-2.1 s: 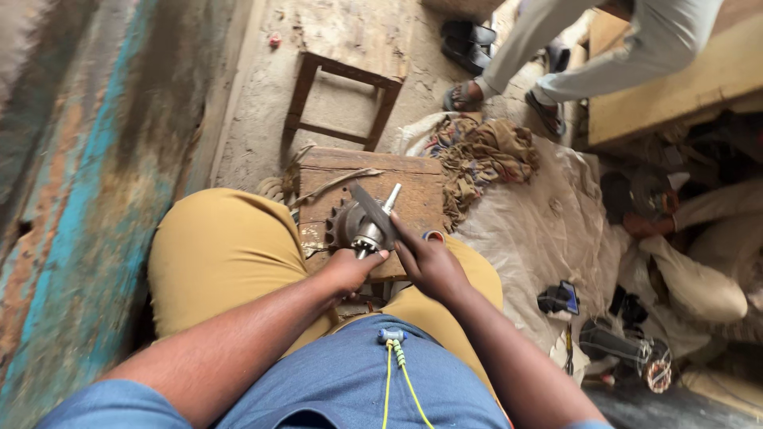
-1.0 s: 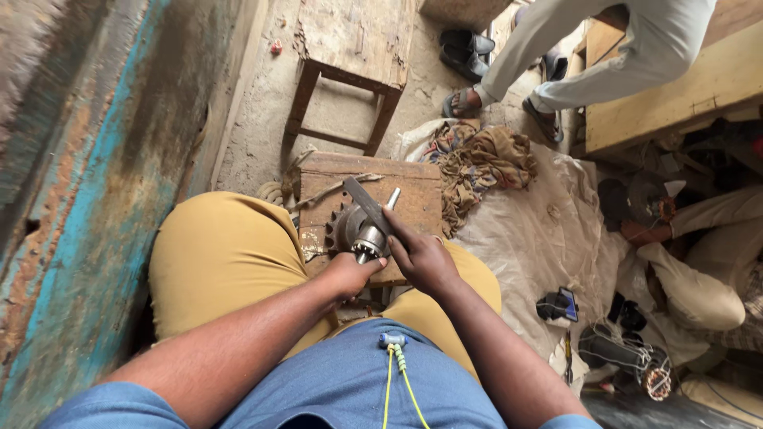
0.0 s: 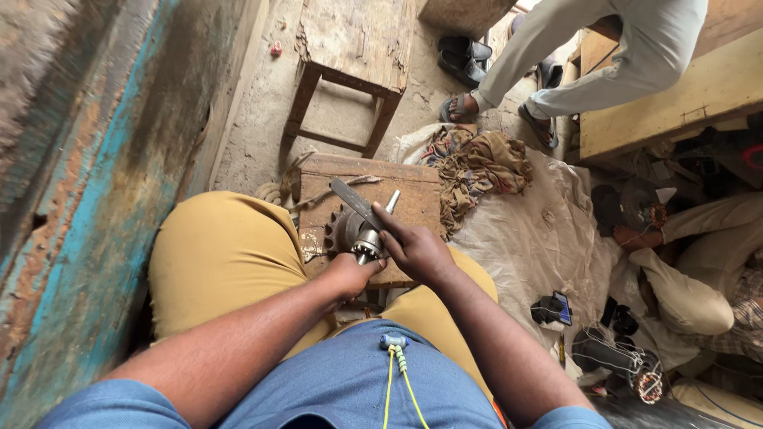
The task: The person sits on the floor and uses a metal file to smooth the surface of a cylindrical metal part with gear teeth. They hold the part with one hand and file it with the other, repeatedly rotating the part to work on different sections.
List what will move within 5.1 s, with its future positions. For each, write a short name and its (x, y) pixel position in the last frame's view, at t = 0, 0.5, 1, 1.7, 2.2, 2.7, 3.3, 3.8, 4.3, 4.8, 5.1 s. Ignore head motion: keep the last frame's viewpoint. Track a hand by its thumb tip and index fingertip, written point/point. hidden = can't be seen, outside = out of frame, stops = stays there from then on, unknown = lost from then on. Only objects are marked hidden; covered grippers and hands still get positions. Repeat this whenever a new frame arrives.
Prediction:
flat metal file: (360, 206) (358, 205) (362, 204) (366, 226) (362, 227) (370, 220) (399, 228) (390, 249) (375, 212) (374, 224) (374, 225)
left hand: (385, 263)/(373, 275) (383, 263)/(372, 275) (385, 262)/(371, 273) (385, 259)/(375, 271) (386, 260)/(374, 269) (387, 260)/(370, 277) (384, 262)/(373, 276) (360, 239)/(373, 267) (363, 239)/(372, 267) stops
right hand: (384, 238)/(377, 202) (382, 238)/(375, 208) (384, 233)/(376, 200) (392, 252)/(380, 221) (389, 252)/(378, 222) (392, 249)/(384, 217) (418, 265)/(418, 229) (417, 288)/(407, 251) (395, 245)/(390, 211) (395, 249)/(389, 218) (396, 252)/(390, 224)

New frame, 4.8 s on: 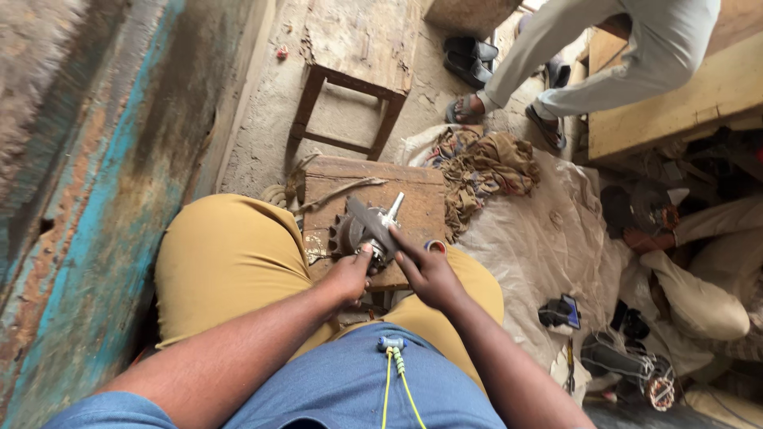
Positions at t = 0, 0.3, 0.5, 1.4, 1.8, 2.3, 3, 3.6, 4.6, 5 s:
flat metal file: (374, 226) (374, 228) (372, 213) (375, 211) (375, 221) (378, 236) (358, 220) (365, 211) (372, 211) (372, 203)
right hand: (395, 252)/(389, 221) (396, 255)/(390, 227) (396, 247)/(391, 220) (397, 244)/(394, 218) (398, 259)/(395, 232) (399, 264)/(393, 234) (386, 252)/(380, 223) (390, 245)/(386, 218) (391, 240)/(389, 212) (392, 232)/(390, 205)

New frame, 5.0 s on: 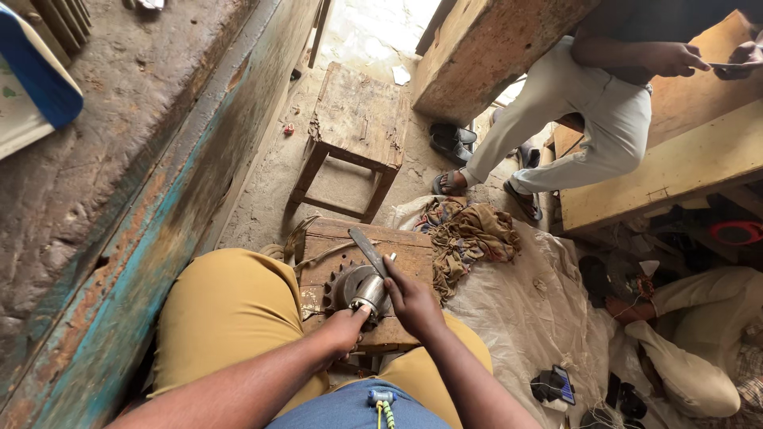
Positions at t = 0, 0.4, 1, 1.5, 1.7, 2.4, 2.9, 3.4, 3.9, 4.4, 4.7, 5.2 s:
flat metal file: (370, 255) (410, 286) (383, 283) (373, 264) (374, 278) (367, 255) (369, 254) (367, 269) (369, 277) (371, 257) (375, 275) (377, 274)
right hand: (387, 283)/(386, 257) (423, 322)/(426, 295) (398, 311)/(399, 282) (389, 301)/(390, 274) (390, 306)/(390, 277) (387, 298)/(388, 271) (384, 293)/(385, 266) (383, 297)/(383, 271) (383, 300)/(383, 271) (387, 296)/(388, 269) (389, 307)/(390, 279) (393, 310)/(394, 283)

